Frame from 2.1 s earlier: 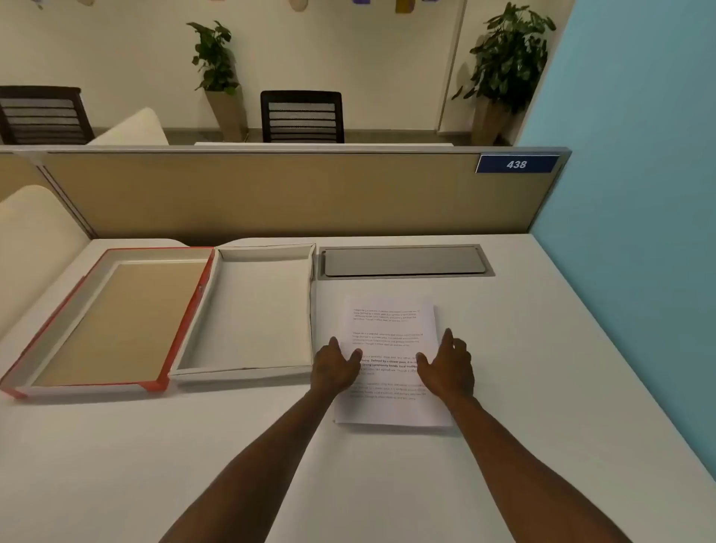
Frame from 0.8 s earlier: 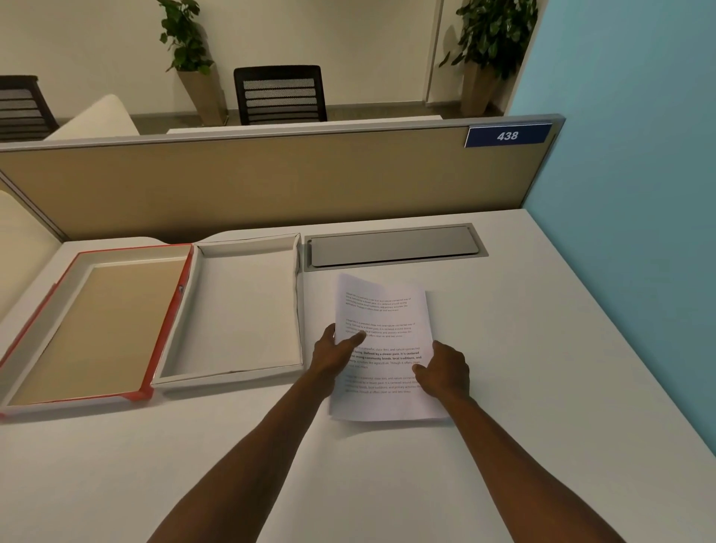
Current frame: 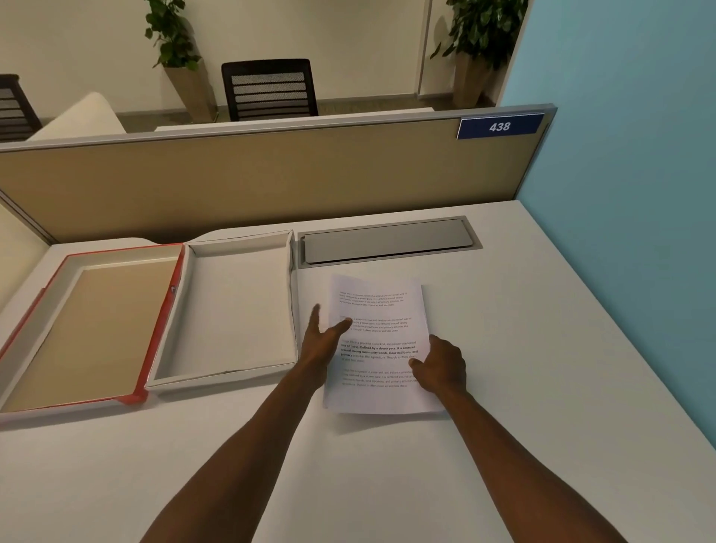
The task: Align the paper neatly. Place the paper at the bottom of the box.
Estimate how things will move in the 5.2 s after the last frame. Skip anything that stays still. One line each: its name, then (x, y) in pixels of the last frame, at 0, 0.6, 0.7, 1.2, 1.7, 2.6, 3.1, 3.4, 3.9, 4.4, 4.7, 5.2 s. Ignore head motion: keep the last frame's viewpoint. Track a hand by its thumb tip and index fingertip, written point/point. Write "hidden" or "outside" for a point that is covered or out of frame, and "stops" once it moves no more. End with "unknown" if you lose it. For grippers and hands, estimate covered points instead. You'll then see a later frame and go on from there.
stack of printed white paper: (378, 344) (380, 340) (382, 338) (386, 332) (397, 327) (395, 342) (341, 368) (263, 372) (189, 295) (194, 285) (196, 286) (202, 286)
left hand: (350, 320)/(325, 313) (357, 311)/(351, 315) (357, 312)/(353, 312) (358, 314)/(348, 304) (361, 324)/(343, 299) (344, 350)/(344, 330) (308, 361)/(305, 345) (236, 352)/(238, 351) (183, 295)/(190, 291) (198, 289)/(198, 289) (203, 290)/(191, 278) (234, 304)/(220, 284)
right hand: (408, 359)/(425, 347) (407, 354)/(429, 340) (412, 338)/(442, 331) (422, 306)/(425, 305) (428, 335)/(447, 310) (428, 357)/(442, 338) (395, 361)/(403, 346) (320, 353)/(325, 341) (260, 289)/(262, 292) (258, 286)/(265, 287) (255, 300)/(278, 274) (253, 313)/(274, 277)

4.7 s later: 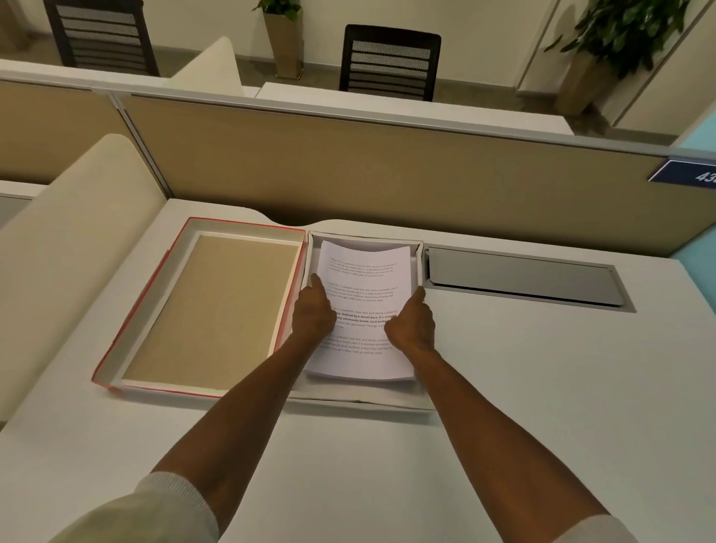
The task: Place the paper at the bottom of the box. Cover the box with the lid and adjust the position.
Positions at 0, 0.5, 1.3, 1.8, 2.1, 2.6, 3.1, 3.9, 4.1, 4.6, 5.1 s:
stack of printed white paper: (362, 311) (367, 312) (367, 318) (326, 354) (326, 354) (326, 354) (326, 354) (326, 354) (326, 354) (326, 354) hidden
orange-edged box lid: (208, 310) (208, 310) (208, 310) (208, 310) (208, 310) (219, 306) (207, 291) (260, 269) (283, 265) (335, 285) (362, 295)
left hand: (334, 296)/(319, 278) (364, 320)/(348, 292) (360, 331)/(347, 299) (246, 355)/(236, 338) (179, 372)/(127, 354) (137, 374)/(115, 378) (147, 356)/(79, 347) (183, 339)/(204, 335) (218, 346)/(238, 361) (269, 353)/(252, 340) (306, 355)/(279, 331)
right hand: (388, 321)/(414, 296) (382, 335)/(409, 298) (373, 374)/(379, 350) (296, 396)/(300, 358) (259, 427)/(259, 383) (256, 429)/(262, 382) (224, 317)/(238, 300) (248, 255)/(244, 254) (283, 256)/(274, 255) (404, 297)/(400, 295) (425, 345)/(432, 326)

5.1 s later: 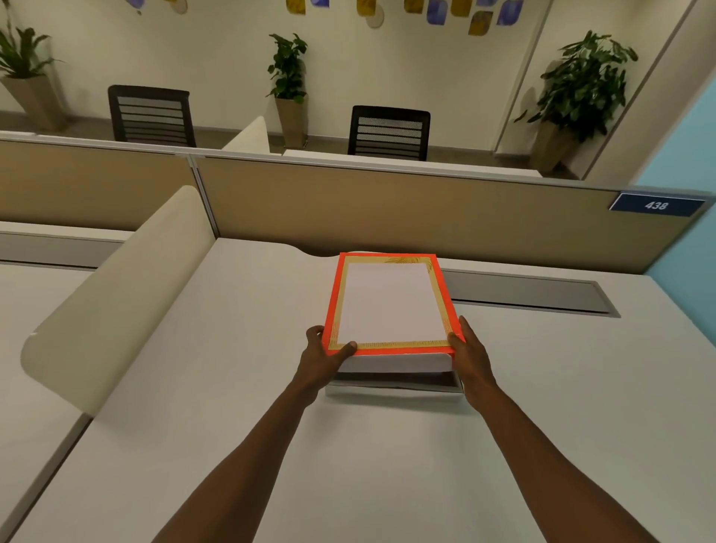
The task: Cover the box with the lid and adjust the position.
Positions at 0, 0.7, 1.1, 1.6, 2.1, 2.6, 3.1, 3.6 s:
orange-edged box lid: (390, 305) (392, 318) (391, 321) (390, 322) (389, 324) (390, 323) (386, 325) (385, 326)
left hand: (355, 344)/(329, 329) (359, 366)/(333, 345) (359, 373)/(332, 350) (360, 368)/(330, 339) (362, 342)/(337, 313) (353, 343)/(331, 322) (336, 350)/(321, 335) (334, 352)/(318, 335)
right hand: (451, 331)/(454, 320) (455, 358)/(458, 343) (452, 364)/(458, 346) (441, 361)/(454, 346) (424, 351)/(444, 331) (435, 351)/(455, 343) (431, 363)/(444, 362) (428, 363)/(444, 357)

